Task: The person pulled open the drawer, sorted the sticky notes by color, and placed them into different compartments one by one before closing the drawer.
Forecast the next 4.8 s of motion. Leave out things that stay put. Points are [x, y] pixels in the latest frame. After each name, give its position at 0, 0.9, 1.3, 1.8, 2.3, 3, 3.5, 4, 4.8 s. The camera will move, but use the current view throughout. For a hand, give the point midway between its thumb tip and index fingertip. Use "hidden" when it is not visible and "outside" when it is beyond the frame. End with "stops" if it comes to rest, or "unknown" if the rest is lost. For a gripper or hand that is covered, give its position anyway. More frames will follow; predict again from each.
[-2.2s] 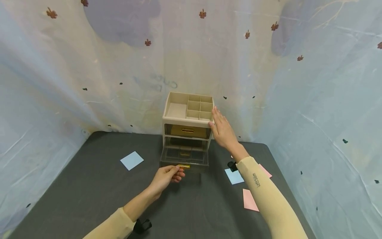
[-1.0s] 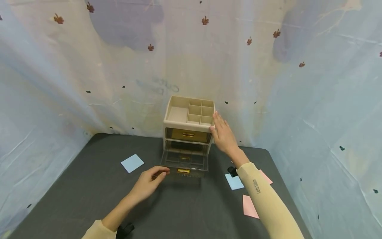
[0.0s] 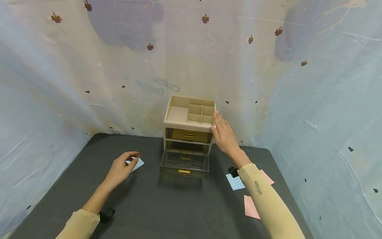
blue sticky note pad: [137, 163] [134, 163] [134, 163] [134, 163] [134, 163] [133, 162] [134, 161] [138, 155] [147, 146]
left hand: [135, 157] [126, 156] [127, 162] [128, 164] [127, 164] [125, 157] [125, 155] [127, 149] [134, 141]

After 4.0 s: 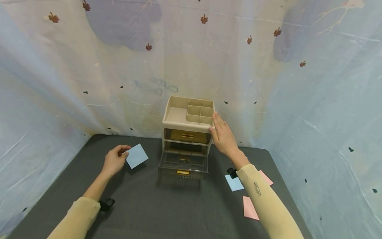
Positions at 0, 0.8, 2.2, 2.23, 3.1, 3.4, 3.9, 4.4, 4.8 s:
blue sticky note pad: [136, 156] [145, 147] [181, 151] [182, 151] [195, 161] [195, 163] stops
left hand: [125, 150] [133, 142] [173, 144] [174, 144] [190, 155] [192, 157] [192, 159] [191, 161] [191, 162]

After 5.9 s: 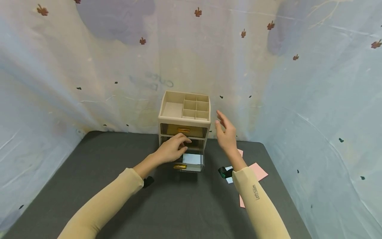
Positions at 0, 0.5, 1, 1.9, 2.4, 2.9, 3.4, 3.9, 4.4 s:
blue sticky note pad: [230, 179] [230, 179] [230, 179] [230, 174] [231, 176] [231, 177] [230, 178] [229, 178] [225, 171]
left hand: [187, 146] [171, 124] [161, 113] stops
right hand: [215, 116] [227, 134] [230, 159] [231, 169] [229, 172] [230, 173] [231, 171] [231, 172] [230, 167]

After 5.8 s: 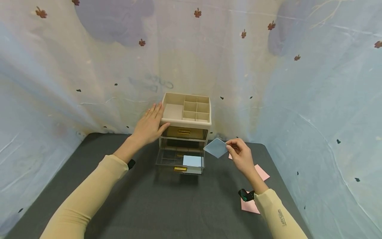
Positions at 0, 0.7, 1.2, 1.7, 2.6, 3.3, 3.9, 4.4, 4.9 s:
blue sticky note pad: [216, 148] [203, 143] [190, 143] [179, 150] [172, 158] stops
right hand: [224, 146] [211, 140] [198, 140] [184, 145] [174, 155] [172, 155] stops

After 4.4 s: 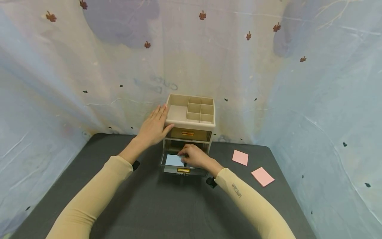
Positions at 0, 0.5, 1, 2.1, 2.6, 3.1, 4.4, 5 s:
right hand: [176, 159] [176, 159] [176, 155] [179, 157] [173, 172] [170, 180] [178, 173] [179, 171]

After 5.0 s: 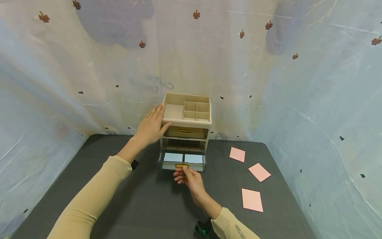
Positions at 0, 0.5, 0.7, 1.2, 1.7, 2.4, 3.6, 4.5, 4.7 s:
translucent drawer with gold handle: [183, 161] [183, 159] [183, 157] [183, 154] [183, 151] [184, 147] stops
right hand: [176, 169] [177, 166] [176, 165] [177, 161] [177, 157] [177, 153] [179, 146] [177, 153] [178, 157]

